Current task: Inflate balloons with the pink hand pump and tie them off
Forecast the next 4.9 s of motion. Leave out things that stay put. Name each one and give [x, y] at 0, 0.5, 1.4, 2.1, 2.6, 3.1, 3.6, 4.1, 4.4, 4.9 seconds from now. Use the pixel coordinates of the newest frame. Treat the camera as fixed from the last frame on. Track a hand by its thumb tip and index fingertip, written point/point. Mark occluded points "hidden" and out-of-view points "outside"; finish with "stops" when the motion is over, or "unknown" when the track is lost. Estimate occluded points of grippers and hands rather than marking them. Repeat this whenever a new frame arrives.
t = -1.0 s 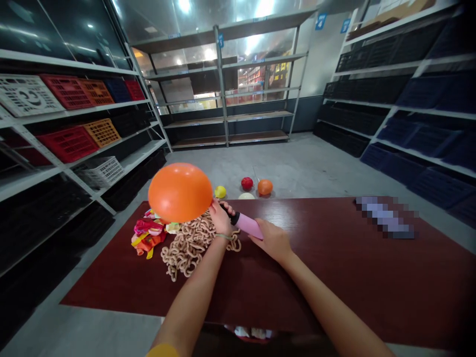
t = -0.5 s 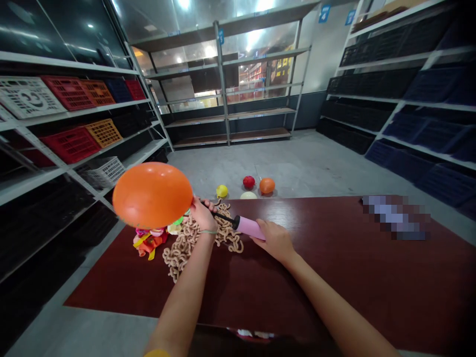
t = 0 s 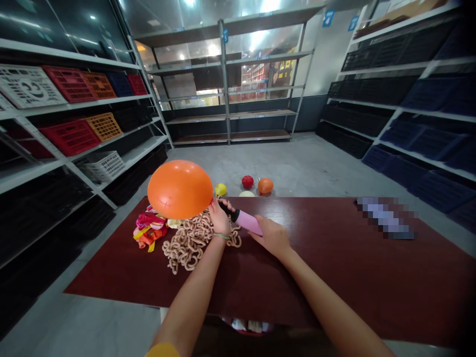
large orange balloon: [180, 189] [139, 179] hidden [245, 193] [249, 192] [254, 192] [257, 189] [248, 191] [245, 188] [215, 189]
pink hand pump: [248, 222] [250, 221] [242, 235] stops
left hand: [216, 197]/[219, 201] [183, 193]/[187, 198] unknown
right hand: [252, 230]/[256, 218] [254, 231]/[258, 217] [255, 233]/[249, 227] [237, 220]/[226, 212] [233, 213]/[230, 211] [237, 211]/[233, 210] [240, 205]/[236, 206] [233, 210]/[229, 210] [234, 208]/[225, 208] [229, 220]/[229, 222]

